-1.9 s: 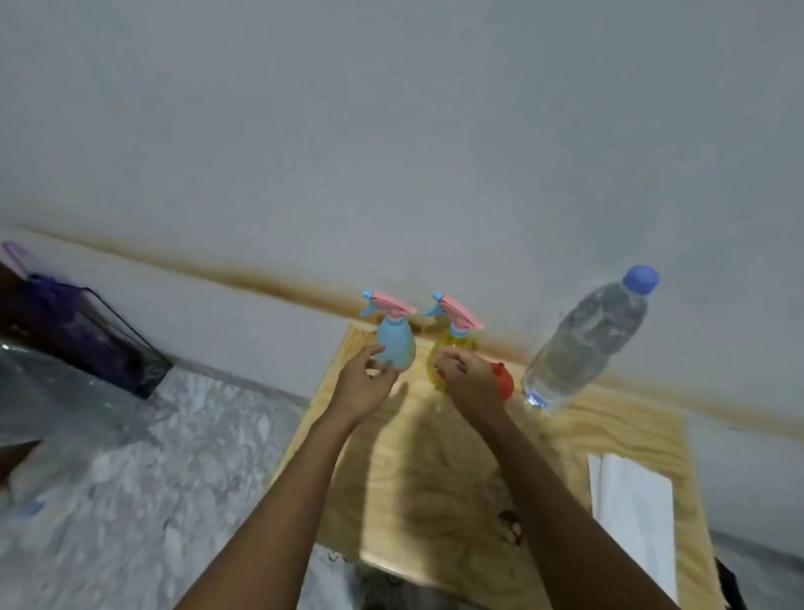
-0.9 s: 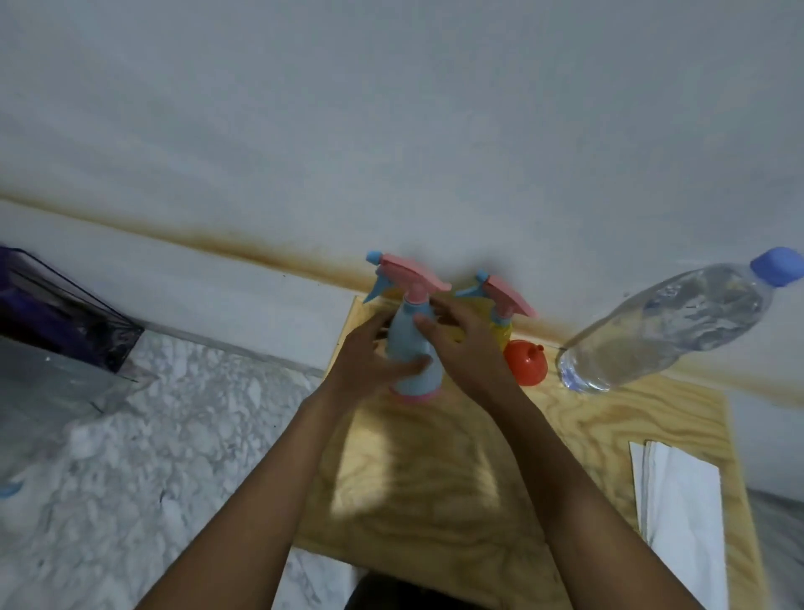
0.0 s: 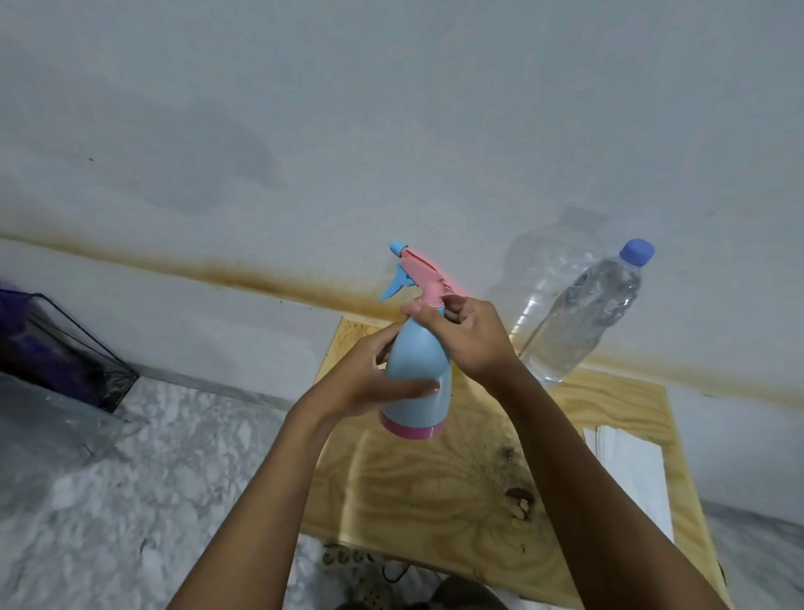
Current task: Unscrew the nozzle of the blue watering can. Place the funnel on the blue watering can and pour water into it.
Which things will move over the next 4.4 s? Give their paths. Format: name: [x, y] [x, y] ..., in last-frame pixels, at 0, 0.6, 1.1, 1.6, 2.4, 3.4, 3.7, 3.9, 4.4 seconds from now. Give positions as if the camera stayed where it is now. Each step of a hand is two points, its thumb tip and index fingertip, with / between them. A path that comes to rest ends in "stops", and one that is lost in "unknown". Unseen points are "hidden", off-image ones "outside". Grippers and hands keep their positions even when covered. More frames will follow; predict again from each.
light blue spray bottle body: [417, 377] [417, 385] [413, 389] [408, 387] [408, 413] [428, 429] stops
pink and blue spray nozzle with tube: [422, 275] [416, 281] [436, 287] [418, 293] [531, 286] [480, 407] stops
left hand: [436, 385]/[435, 329] [432, 394]/[433, 343] [436, 392]/[423, 343] [440, 394]/[413, 336] [438, 429]/[397, 385] [452, 440]/[424, 414] [451, 442]/[423, 416] [450, 443]/[423, 417] [455, 441]/[422, 410]
right hand: [408, 306]/[410, 313] [422, 309]/[427, 294] [424, 318]/[420, 310] [413, 314]/[416, 304] [530, 314]/[513, 308] [488, 416]/[492, 419] [494, 385]/[505, 384] [489, 358]/[501, 348] [504, 354]/[506, 351]

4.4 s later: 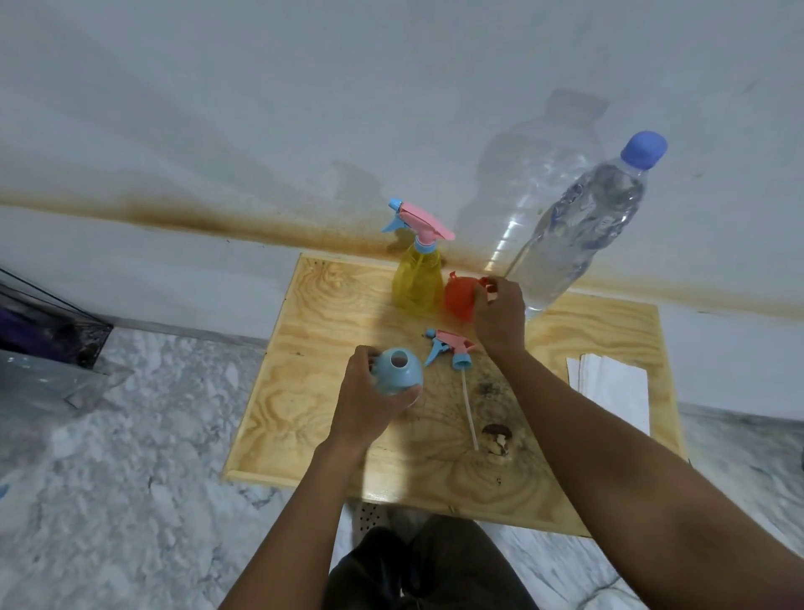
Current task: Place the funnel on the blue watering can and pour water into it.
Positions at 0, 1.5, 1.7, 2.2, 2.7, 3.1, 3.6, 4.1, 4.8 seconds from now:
red plastic funnel: [462, 297] [402, 365] [400, 357] [412, 354] stops
large clear plastic water bottle: [575, 235] [575, 235] [575, 235] [575, 235] [575, 235] [578, 239] [592, 260] [586, 316] [601, 332]
blue bottle cap: [643, 150] [643, 150] [643, 150] [643, 150] [643, 150] [631, 156] [655, 177] [649, 245] [677, 248]
left hand: [423, 388]/[387, 357] [382, 333]/[364, 372] [382, 331]/[374, 356] [389, 310]/[378, 294] [622, 218]/[584, 165] [628, 215]/[590, 175] [640, 237]/[621, 197] [640, 306]/[618, 249] [656, 301]/[648, 255]
right hand: [481, 286]/[484, 282] [430, 351]/[420, 353] [429, 345]/[419, 359] [481, 338]/[468, 342] [589, 268]/[632, 239] [575, 245]/[608, 202] [587, 265]/[616, 235] [578, 331]/[613, 281] [649, 247]/[655, 233]

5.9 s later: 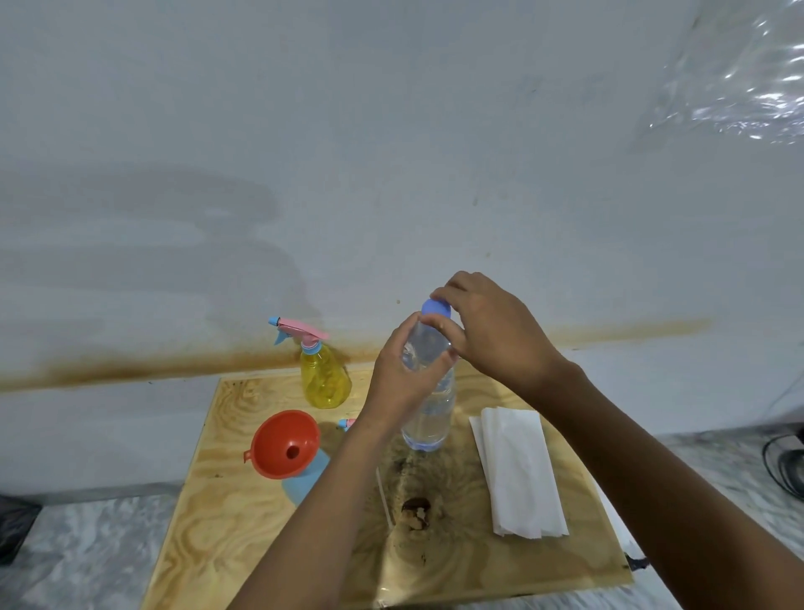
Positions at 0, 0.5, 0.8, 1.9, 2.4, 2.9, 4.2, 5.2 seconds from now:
large clear plastic water bottle: [428, 384] [428, 384] [430, 385] [429, 382] [431, 378] [431, 379] [407, 401] [411, 511]
blue bottle cap: [436, 309] [436, 311] [438, 311] [479, 345] [461, 460] [469, 465] hidden hidden
left hand: [458, 345]/[436, 321] [462, 348]/[442, 319] [465, 347]/[437, 320] [458, 350]/[433, 315] [455, 353]/[434, 318] [459, 353]/[434, 316] [310, 440]/[268, 384] [317, 472]/[275, 417]
right hand: [426, 309]/[430, 294] [416, 314]/[434, 301] [421, 317]/[417, 301] [473, 353]/[472, 325] [458, 460]/[457, 446] [452, 393]/[466, 356] [377, 376]/[389, 312] [339, 462]/[324, 418]

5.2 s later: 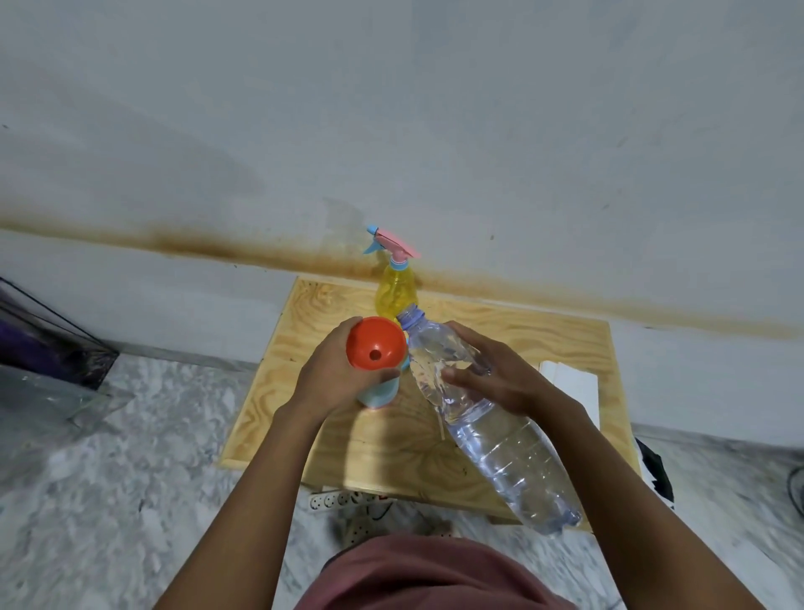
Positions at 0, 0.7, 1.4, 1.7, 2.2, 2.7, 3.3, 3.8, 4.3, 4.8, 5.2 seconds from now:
large clear plastic water bottle: [490, 425] [483, 435] [489, 438] [490, 439] [493, 438] [495, 438] [495, 436] [488, 426] [505, 331] [517, 284] [515, 286]
right hand: [437, 367]/[432, 325] [429, 376]/[419, 340] [433, 377]/[427, 343] [434, 379]/[429, 344] [436, 377]/[429, 345] [434, 377]/[429, 348] [430, 375]/[429, 345] [432, 377]/[426, 331] [509, 294]/[537, 247] [510, 259]/[556, 238] [501, 272]/[549, 245]

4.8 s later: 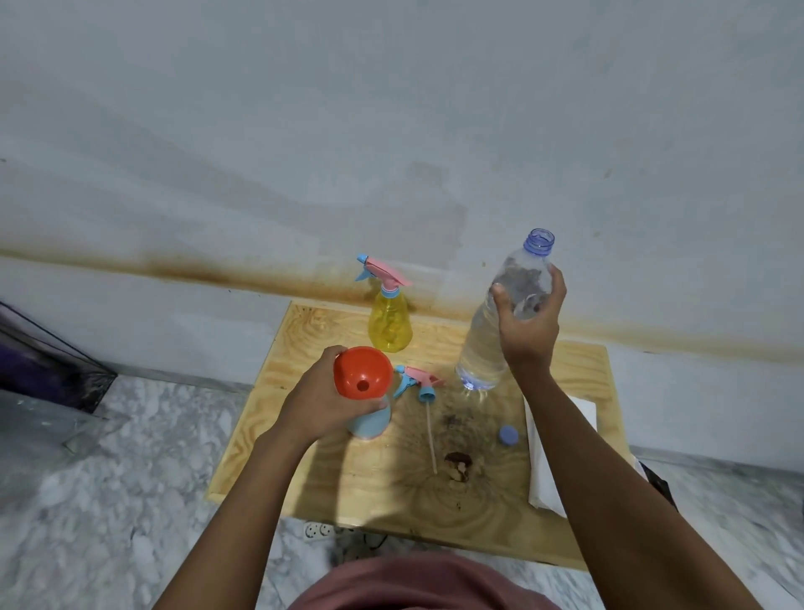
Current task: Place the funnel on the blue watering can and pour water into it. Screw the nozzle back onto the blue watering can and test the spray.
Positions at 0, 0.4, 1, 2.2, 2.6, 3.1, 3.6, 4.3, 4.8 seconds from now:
light blue spray bottle body: [369, 416] [369, 416] [369, 416] [364, 417] [367, 408] [367, 409] [367, 406] [367, 402] [355, 401]
pink and blue spray nozzle with tube: [420, 380] [420, 380] [420, 380] [420, 380] [420, 380] [420, 380] [415, 377] [423, 334] [425, 275]
red plastic funnel: [363, 374] [363, 373] [362, 375] [373, 380] [458, 410] [461, 418] [444, 423] stops
left hand: [388, 405]/[356, 352] [391, 403]/[356, 351] [393, 404]/[346, 343] [371, 404]/[358, 381] [371, 402]/[362, 376] [372, 404]/[363, 381] [372, 405]/[362, 379] [385, 422]/[362, 377] [375, 414]/[358, 367]
right hand: [499, 289]/[545, 267] [490, 302]/[539, 274] [387, 365]/[390, 368] [403, 375]/[397, 375] [481, 421]/[479, 419] [481, 423]/[487, 412] [412, 380]/[436, 380] [419, 341]/[411, 332] [413, 294]/[405, 284]

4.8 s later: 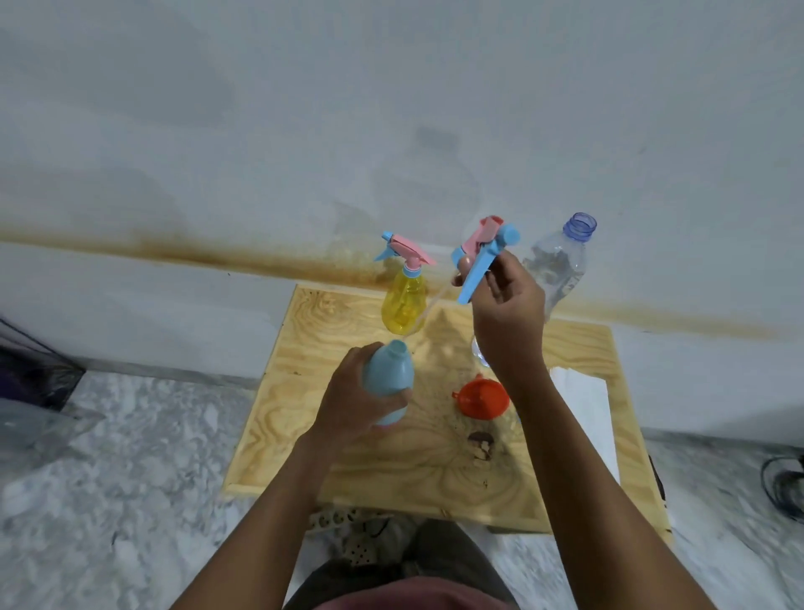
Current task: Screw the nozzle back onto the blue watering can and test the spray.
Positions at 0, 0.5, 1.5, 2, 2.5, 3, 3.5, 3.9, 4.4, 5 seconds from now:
light blue spray bottle body: [388, 381] [377, 379] [386, 365] [385, 362] [388, 361] [392, 370] [395, 370] [401, 371] [415, 399] [455, 427]
pink and blue spray nozzle with tube: [484, 245] [404, 294] [399, 259] [408, 256] [408, 263] [400, 269] [406, 271] [411, 276] [417, 292] [415, 347]
left hand: [415, 393]/[388, 347] [408, 378]/[392, 331] [417, 358]/[403, 311] [418, 353]/[399, 304] [419, 352]/[404, 308] [421, 357]/[410, 312] [426, 362]/[414, 325] [433, 362]/[414, 321] [415, 404]/[421, 355] [356, 421]/[312, 394]
right hand: [469, 265]/[461, 255] [396, 308]/[388, 294] [388, 296]/[393, 283] [395, 295]/[396, 279] [386, 295]/[392, 283] [393, 296]/[402, 282] [409, 301]/[392, 284] [407, 297]/[398, 305] [393, 299]/[376, 303] [392, 351]/[386, 349]

